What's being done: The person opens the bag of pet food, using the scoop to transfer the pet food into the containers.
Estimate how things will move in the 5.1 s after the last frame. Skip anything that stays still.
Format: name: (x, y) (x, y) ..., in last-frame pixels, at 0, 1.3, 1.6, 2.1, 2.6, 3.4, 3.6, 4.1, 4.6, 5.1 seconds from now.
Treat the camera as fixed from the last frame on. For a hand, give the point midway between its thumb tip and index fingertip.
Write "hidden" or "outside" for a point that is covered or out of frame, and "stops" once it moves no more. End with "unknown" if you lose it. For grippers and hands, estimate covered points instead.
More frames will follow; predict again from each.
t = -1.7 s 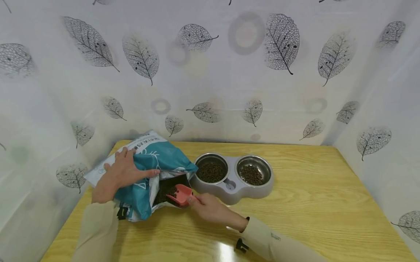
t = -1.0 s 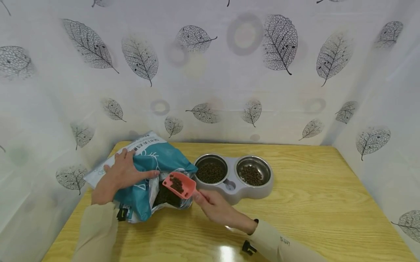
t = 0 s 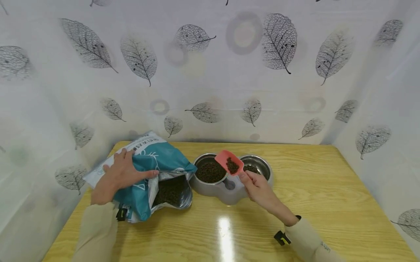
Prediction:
pink plastic scoop: (230, 163) (261, 165) (256, 163) (239, 171) (204, 193) (181, 187) (180, 186) (181, 198) (181, 197) (184, 195)
right hand: (243, 181) (272, 180) (266, 179) (250, 187) (218, 206) (193, 199) (193, 199) (190, 205) (191, 205) (197, 204)

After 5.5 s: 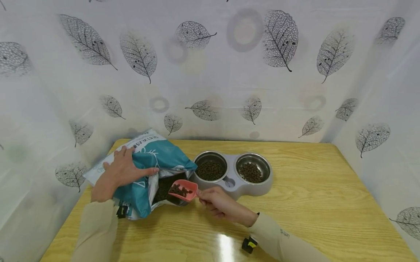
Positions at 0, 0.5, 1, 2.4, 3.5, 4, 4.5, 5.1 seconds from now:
pink plastic scoop: (184, 191) (184, 188) (192, 181) (258, 166) (263, 167) (264, 165) (251, 166) (211, 186)
right hand: (200, 199) (202, 197) (212, 195) (269, 178) (272, 181) (274, 180) (263, 182) (227, 198)

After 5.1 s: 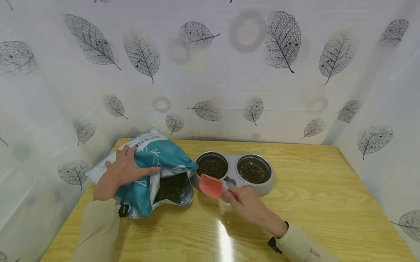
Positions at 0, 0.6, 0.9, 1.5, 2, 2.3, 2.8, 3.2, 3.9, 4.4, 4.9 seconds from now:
pink plastic scoop: (212, 186) (183, 187) (180, 184) (181, 189) (182, 194) (183, 194) (183, 192) (185, 185) (213, 168) (257, 166) (257, 170)
right hand: (228, 199) (196, 198) (195, 193) (190, 201) (190, 202) (192, 203) (197, 201) (203, 197) (232, 180) (270, 175) (270, 177)

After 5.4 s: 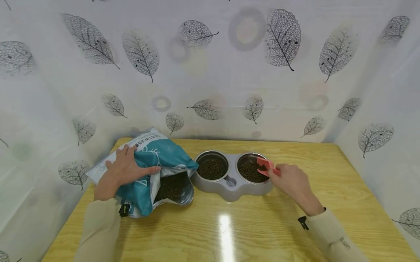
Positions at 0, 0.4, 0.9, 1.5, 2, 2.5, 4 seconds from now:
pink plastic scoop: (265, 167) (264, 167) (255, 166) (204, 185) (188, 194) hidden (185, 181)
right hand: (275, 175) (273, 177) (268, 178) (223, 197) (201, 198) unknown

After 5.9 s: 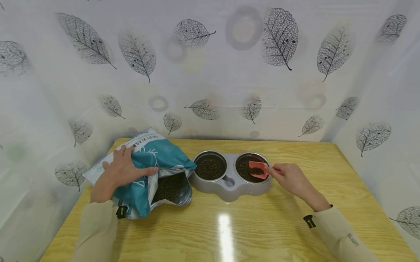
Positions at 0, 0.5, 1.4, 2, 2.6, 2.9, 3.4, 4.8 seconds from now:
pink plastic scoop: (259, 170) (263, 166) (234, 172) (195, 192) (180, 194) (177, 194) (177, 194) (191, 177)
right hand: (272, 175) (276, 175) (247, 187) (207, 200) (190, 198) (185, 198) (186, 199) (207, 188)

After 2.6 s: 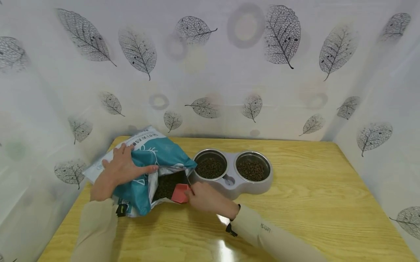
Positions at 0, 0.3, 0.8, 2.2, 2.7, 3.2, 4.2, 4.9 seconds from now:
pink plastic scoop: (180, 193) (177, 193) (177, 193) (191, 176) (202, 167) (241, 156) (260, 166) (285, 163)
right hand: (190, 197) (185, 197) (186, 198) (207, 187) (217, 180) (251, 165) (268, 173) (293, 176)

